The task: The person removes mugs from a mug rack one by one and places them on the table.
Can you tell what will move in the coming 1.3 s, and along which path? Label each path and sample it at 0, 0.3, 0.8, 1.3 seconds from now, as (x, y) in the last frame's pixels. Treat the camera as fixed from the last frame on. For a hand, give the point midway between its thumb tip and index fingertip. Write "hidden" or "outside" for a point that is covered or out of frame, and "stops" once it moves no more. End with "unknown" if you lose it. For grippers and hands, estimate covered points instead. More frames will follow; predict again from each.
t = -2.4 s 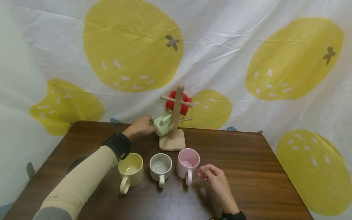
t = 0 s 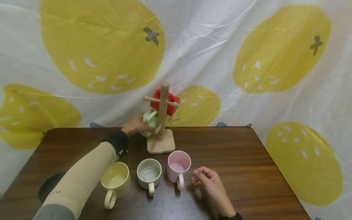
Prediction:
light green ribbed mug: (150, 122) (150, 121) (147, 120) (140, 118)
left hand: (150, 124) (150, 124) (148, 123) (141, 121)

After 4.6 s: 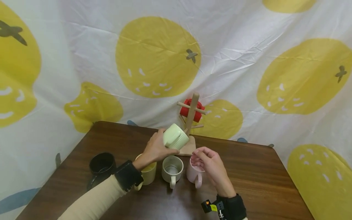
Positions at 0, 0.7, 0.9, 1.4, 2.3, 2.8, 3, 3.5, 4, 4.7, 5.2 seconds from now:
light green ribbed mug: (175, 138) (180, 141) (180, 142) (181, 144) (183, 148) (185, 150) (185, 149) (186, 149) (189, 148) (195, 148) (201, 148)
left hand: (171, 138) (175, 142) (174, 142) (175, 145) (175, 148) (179, 154) (179, 157) (180, 159) (180, 160) (177, 165) (176, 172)
right hand: (190, 149) (184, 148) (182, 147) (182, 146) (177, 147) (179, 149) (183, 149) (186, 150) (188, 150) (192, 151) (199, 150)

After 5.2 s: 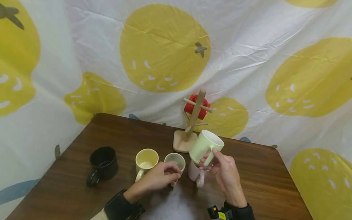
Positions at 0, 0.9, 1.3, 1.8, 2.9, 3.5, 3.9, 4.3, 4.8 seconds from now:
light green ribbed mug: (206, 148) (216, 150) (223, 152) (230, 157) (232, 164) (232, 165) (230, 166) (229, 167) (228, 169)
left hand: (178, 171) (177, 177) (177, 178) (176, 178) (172, 180) stops
right hand: (204, 150) (213, 153) (218, 156) (224, 162) (225, 172) (224, 174) (223, 175) stops

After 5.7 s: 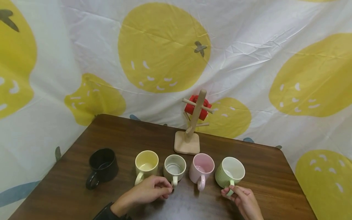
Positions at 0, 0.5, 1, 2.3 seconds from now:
left hand: (170, 184) (170, 180) (172, 162) (172, 151)
right hand: (221, 182) (222, 183) (226, 181) (214, 153)

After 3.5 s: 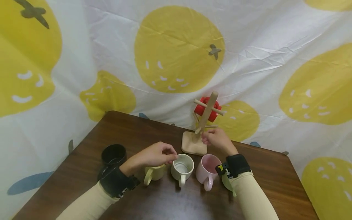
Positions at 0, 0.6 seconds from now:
left hand: (175, 155) (166, 159)

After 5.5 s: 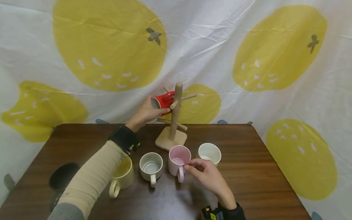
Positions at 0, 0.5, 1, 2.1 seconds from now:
red mug: (163, 104) (163, 103) (162, 104) (158, 97)
left hand: (165, 104) (165, 104) (163, 103) (153, 96)

